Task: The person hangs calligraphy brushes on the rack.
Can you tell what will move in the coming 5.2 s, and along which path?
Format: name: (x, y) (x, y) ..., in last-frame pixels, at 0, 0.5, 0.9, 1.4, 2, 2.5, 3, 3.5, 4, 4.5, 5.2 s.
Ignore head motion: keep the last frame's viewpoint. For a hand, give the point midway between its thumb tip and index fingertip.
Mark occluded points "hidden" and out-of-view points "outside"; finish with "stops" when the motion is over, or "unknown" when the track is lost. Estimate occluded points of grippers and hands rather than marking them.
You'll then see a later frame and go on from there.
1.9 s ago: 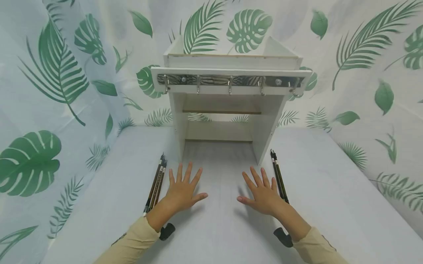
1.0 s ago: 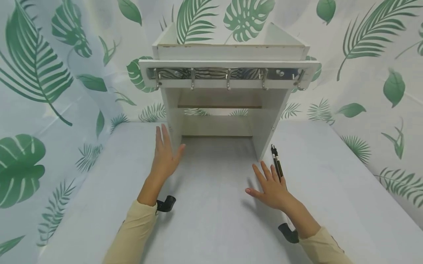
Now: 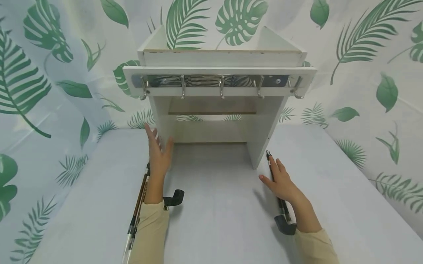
thick brown calligraphy brush: (278, 183) (278, 183) (278, 183) (278, 183) (282, 179) (287, 173) (292, 167) (296, 161) (300, 155) stops
right hand: (272, 166) (278, 167) (287, 176) (285, 179) (287, 176) (292, 167) (298, 161) (302, 155) (306, 151) stops

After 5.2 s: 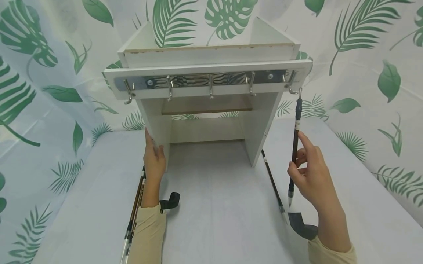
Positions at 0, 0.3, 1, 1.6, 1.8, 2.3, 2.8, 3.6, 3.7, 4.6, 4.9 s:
thick brown calligraphy brush: (295, 151) (293, 151) (292, 151) (291, 150) (290, 150) (289, 150) (288, 150) (282, 147) (281, 147) (272, 135) (272, 135)
right hand: (302, 149) (300, 149) (299, 149) (298, 148) (297, 148) (296, 148) (295, 148) (289, 147) (289, 147) (287, 151) (285, 155)

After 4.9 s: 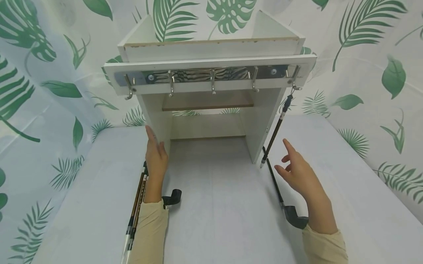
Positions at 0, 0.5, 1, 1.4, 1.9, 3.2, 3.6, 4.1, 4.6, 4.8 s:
slim dark calligraphy brush: (274, 179) (274, 179) (274, 179) (274, 179) (274, 179) (275, 179) (274, 177) (286, 157) (299, 150) (301, 147)
right hand: (286, 152) (282, 161) (279, 171) (279, 171) (279, 171) (280, 173) (280, 170) (293, 153) (308, 149) (311, 147)

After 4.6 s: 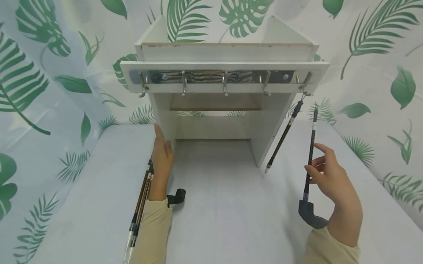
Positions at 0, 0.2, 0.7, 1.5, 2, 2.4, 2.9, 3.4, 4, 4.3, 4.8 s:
slim dark calligraphy brush: (311, 155) (314, 153) (319, 152) (290, 154) (281, 155) (280, 154) (276, 154) (275, 153) (274, 152) stops
right hand: (316, 154) (320, 153) (324, 159) (298, 163) (288, 165) (287, 164) (283, 163) (282, 161) (281, 160) stops

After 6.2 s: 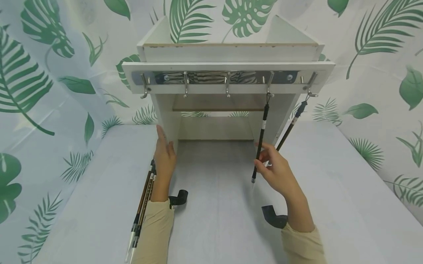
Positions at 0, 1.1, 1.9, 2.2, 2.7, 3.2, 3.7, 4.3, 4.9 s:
slim dark calligraphy brush: (260, 144) (256, 135) stops
left hand: (172, 133) (171, 133) (172, 134) (172, 133) (173, 134) (164, 141) (151, 167) (151, 181) (151, 182)
right hand: (262, 154) (293, 143) (307, 109) (294, 115) (286, 122) stops

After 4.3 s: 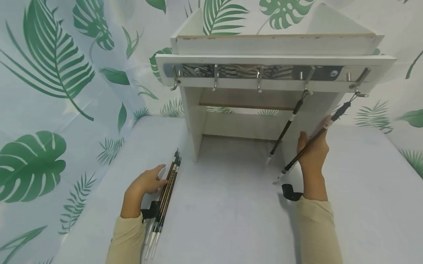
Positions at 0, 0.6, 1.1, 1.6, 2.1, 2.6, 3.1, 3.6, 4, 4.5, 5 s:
reddish-brown inscribed calligraphy brush: (166, 182) (165, 182) (164, 178) (161, 176) (158, 171) (155, 162) (154, 159) (155, 155) (155, 147) (158, 145) (161, 149)
left hand: (174, 173) (174, 175) (173, 175) (170, 173) (167, 167) (163, 159) (162, 153) (163, 148) (162, 142) (165, 142) (169, 148)

